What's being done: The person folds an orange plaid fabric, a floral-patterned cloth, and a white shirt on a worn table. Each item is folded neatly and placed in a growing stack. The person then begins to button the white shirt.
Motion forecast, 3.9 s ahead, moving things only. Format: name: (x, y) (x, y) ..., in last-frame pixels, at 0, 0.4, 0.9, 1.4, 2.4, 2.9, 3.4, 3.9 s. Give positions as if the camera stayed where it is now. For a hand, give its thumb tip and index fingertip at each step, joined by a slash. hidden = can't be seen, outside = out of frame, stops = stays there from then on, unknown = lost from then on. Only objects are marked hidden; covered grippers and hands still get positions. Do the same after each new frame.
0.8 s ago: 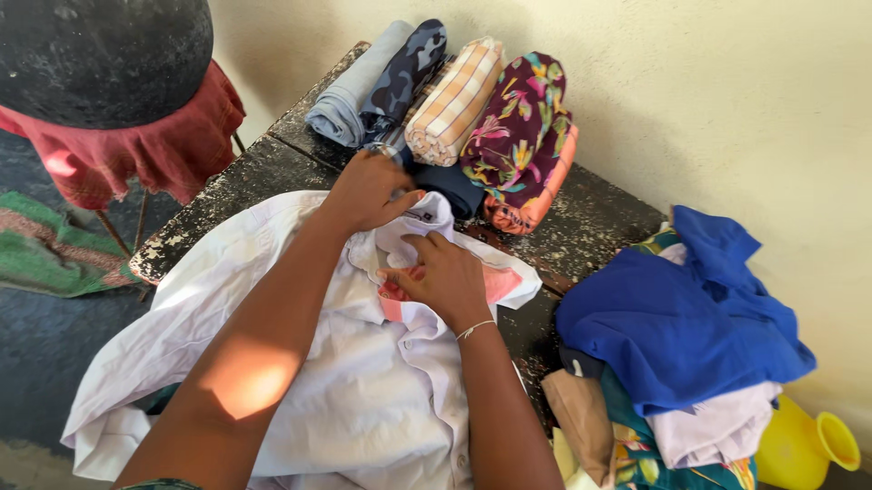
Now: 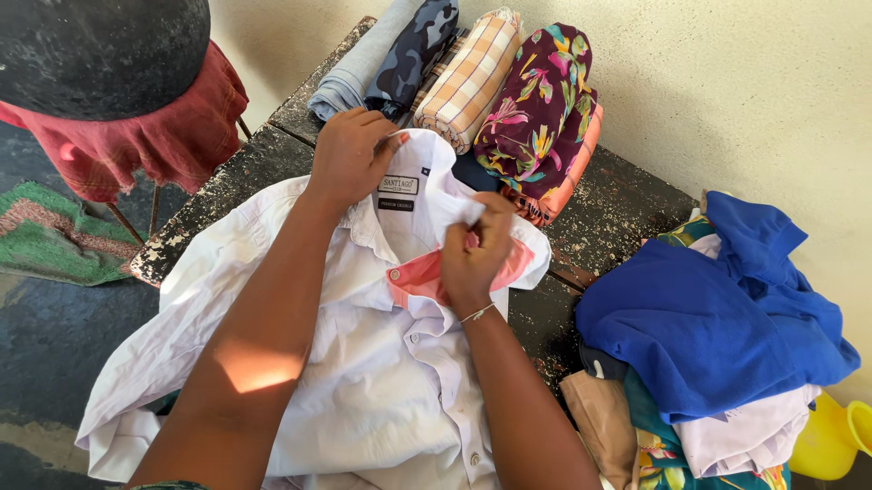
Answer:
left hand: (402, 140)/(393, 138) (393, 127)/(383, 132) (399, 139)/(388, 128) (354, 141)/(364, 128) (367, 131)/(371, 106) (367, 134)/(351, 122) (349, 125)/(351, 96) (344, 114)/(345, 107)
right hand: (458, 223)/(470, 199) (490, 228)/(474, 212) (445, 218)/(459, 197) (467, 205)/(476, 196) (469, 205)/(479, 190) (446, 224)/(469, 191) (465, 211)/(485, 167) (490, 207)/(495, 198)

